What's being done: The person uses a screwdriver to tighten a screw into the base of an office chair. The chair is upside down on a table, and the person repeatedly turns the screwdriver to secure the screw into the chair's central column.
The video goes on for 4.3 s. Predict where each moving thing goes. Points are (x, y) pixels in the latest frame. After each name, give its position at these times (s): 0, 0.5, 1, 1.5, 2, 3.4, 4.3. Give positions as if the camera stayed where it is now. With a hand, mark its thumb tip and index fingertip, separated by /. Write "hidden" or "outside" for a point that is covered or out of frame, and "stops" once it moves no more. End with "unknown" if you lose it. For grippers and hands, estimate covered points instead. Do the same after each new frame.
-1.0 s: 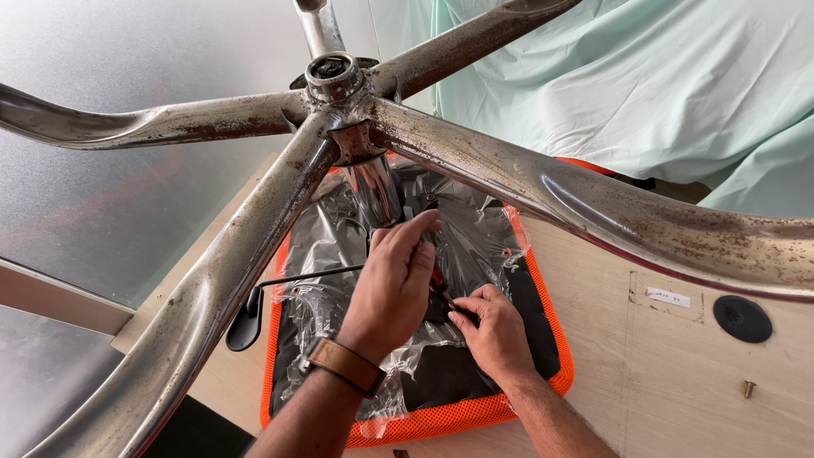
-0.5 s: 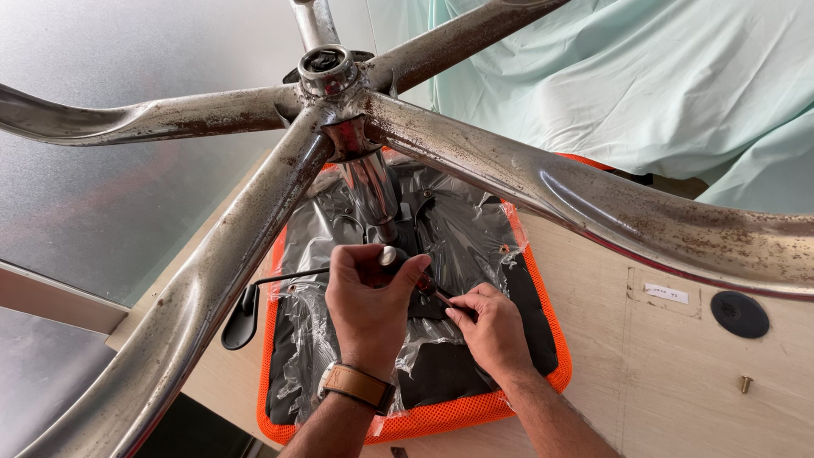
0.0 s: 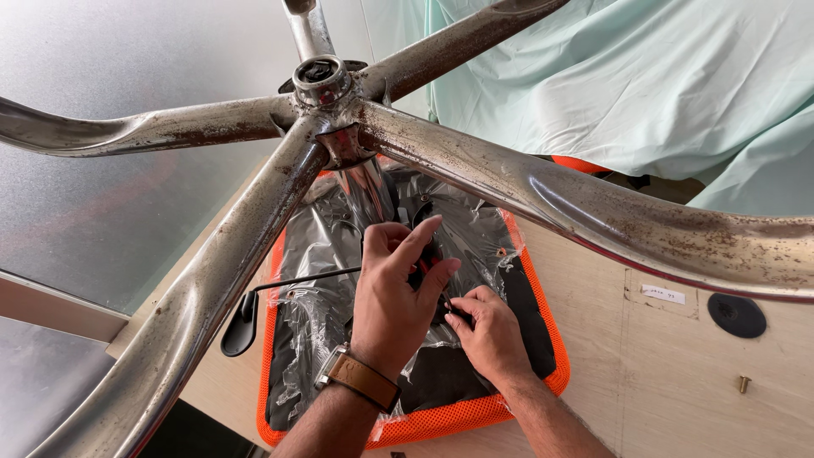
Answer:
red and black screwdriver: (425, 267) (428, 267) (424, 269) (416, 265) (443, 275) (449, 285) (402, 290)
left hand: (450, 263)/(434, 222) (452, 263)/(431, 217) (437, 259)/(423, 225) (417, 248)/(410, 220) (439, 270)/(453, 219) (457, 268)/(467, 243) (412, 285)/(395, 261)

